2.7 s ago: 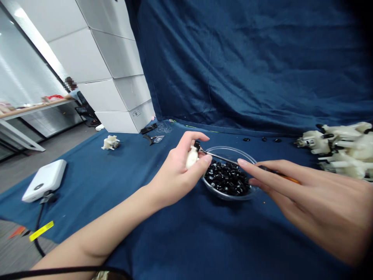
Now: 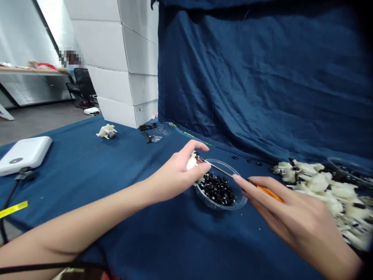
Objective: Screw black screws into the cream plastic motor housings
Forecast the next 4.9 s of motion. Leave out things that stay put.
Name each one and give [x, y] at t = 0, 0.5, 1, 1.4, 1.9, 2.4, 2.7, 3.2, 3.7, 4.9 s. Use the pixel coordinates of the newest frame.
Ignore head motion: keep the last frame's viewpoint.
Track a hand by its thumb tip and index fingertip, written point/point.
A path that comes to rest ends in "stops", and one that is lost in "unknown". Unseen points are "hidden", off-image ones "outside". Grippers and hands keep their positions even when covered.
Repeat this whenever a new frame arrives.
orange and black screwdriver: [248, 184] [245, 189] [242, 194] [240, 182] [243, 192] [233, 183] [243, 188] [247, 181] [242, 187] [240, 202]
left hand: [214, 164]/[209, 154] [210, 161]/[207, 149] [207, 163]/[207, 152] [206, 156]/[200, 150] [204, 162]/[206, 147] [204, 157]/[197, 150] [207, 162]/[205, 146] [211, 170]/[201, 139] [196, 172]/[203, 150] [188, 159]/[207, 151]
right hand: [255, 195]/[235, 179] [246, 199]/[240, 178] [245, 191]/[229, 184] [249, 192]/[240, 178] [245, 197]/[231, 188] [246, 194]/[234, 180] [245, 191]/[235, 181] [253, 190]/[247, 171] [245, 196]/[239, 183] [242, 192]/[232, 213]

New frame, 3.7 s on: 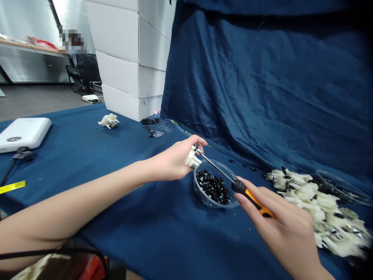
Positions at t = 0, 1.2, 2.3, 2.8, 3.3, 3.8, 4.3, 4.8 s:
orange and black screwdriver: [240, 187] [237, 200] [245, 197] [240, 192] [240, 192] [239, 191] [240, 195] [243, 189]
left hand: [198, 169]/[207, 149] [193, 156]/[213, 150] [195, 163]/[208, 159] [207, 181]/[209, 160] [204, 180]/[208, 159] [203, 180]/[208, 159] [198, 176]/[207, 161] [198, 182]/[206, 161]
right hand: [242, 195]/[238, 183] [241, 191]/[228, 210] [245, 197]/[229, 206] [241, 194]/[241, 216] [241, 193]/[242, 216] [240, 193]/[241, 214] [241, 194]/[239, 216] [242, 197]/[241, 178]

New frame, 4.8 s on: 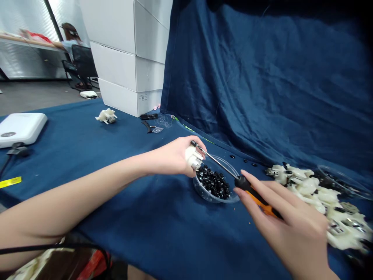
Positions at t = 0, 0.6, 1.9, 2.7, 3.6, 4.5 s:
cream plastic motor housing: [194, 157] [193, 155] [195, 157] [194, 153] [199, 162] [204, 168]
orange and black screwdriver: [243, 184] [243, 188] [247, 184] [242, 186] [229, 147] [243, 156]
left hand: [198, 177]/[205, 156] [198, 166]/[202, 154] [199, 170]/[205, 153] [194, 159]/[204, 151] [201, 174]/[212, 146] [208, 195]/[211, 162]
right hand: [243, 192]/[241, 173] [242, 194]/[231, 182] [247, 189]/[245, 173] [238, 192]/[236, 181] [199, 155]/[207, 150] [220, 155]/[213, 152]

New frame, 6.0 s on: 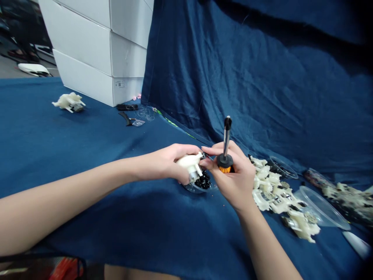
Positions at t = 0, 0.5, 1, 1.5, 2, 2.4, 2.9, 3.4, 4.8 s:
cream plastic motor housing: [190, 166] [185, 174] [185, 171] [184, 170] [171, 144] [174, 147] [176, 148] [178, 148] [180, 152]
orange and black screwdriver: [224, 161] [221, 165] [215, 164] [214, 161] [221, 162] [218, 168] [216, 167] [217, 168] [220, 173]
left hand: [195, 182]/[203, 169] [200, 157]/[196, 168] [195, 158]/[197, 161] [200, 154]/[195, 161] [181, 127]/[179, 133] [183, 128]/[183, 134] [185, 129]/[183, 135] [186, 129]/[184, 135] [199, 154]/[199, 144]
right hand: [201, 158]/[202, 153] [197, 163]/[197, 156] [194, 163]/[194, 155] [192, 160]/[197, 149] [220, 169]/[218, 149] [221, 178]/[210, 158] [219, 179]/[206, 160] [220, 178]/[209, 161] [220, 179]/[212, 163]

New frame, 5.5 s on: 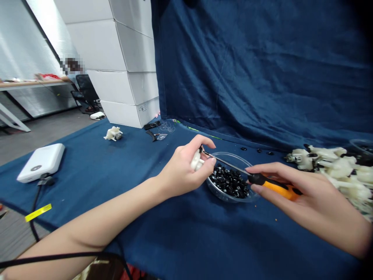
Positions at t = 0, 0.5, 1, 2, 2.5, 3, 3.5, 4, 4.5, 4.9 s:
cream plastic motor housing: [197, 160] [195, 157] [196, 161] [193, 157] [191, 152] [189, 150] [190, 154] [190, 157] [195, 151] [193, 151]
orange and black screwdriver: [255, 179] [255, 179] [255, 177] [256, 174] [259, 171] [256, 170] [255, 176] [253, 185] [259, 171] [253, 170]
left hand: [217, 161]/[215, 152] [214, 158]/[212, 149] [217, 162]/[214, 151] [211, 158]/[207, 149] [210, 154]/[206, 143] [209, 151]/[204, 141] [208, 156]/[204, 146] [211, 157]/[205, 145] [212, 170]/[203, 137] [198, 169]/[212, 146]

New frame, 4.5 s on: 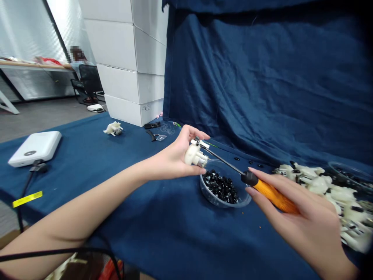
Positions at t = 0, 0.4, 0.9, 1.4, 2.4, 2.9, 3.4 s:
orange and black screwdriver: [250, 179] [245, 178] [242, 187] [246, 181] [243, 183] [243, 190] [244, 183]
left hand: [209, 174]/[204, 143] [195, 172]/[210, 152] [194, 171]/[207, 155] [196, 179]/[209, 160] [191, 176]/[202, 165] [188, 171]/[207, 155] [193, 183]/[208, 168]
right hand: [252, 187]/[249, 172] [250, 189]/[248, 168] [246, 187]/[250, 214] [249, 191]/[245, 172] [246, 190]/[239, 172] [245, 190]/[235, 195] [248, 194]/[243, 173]

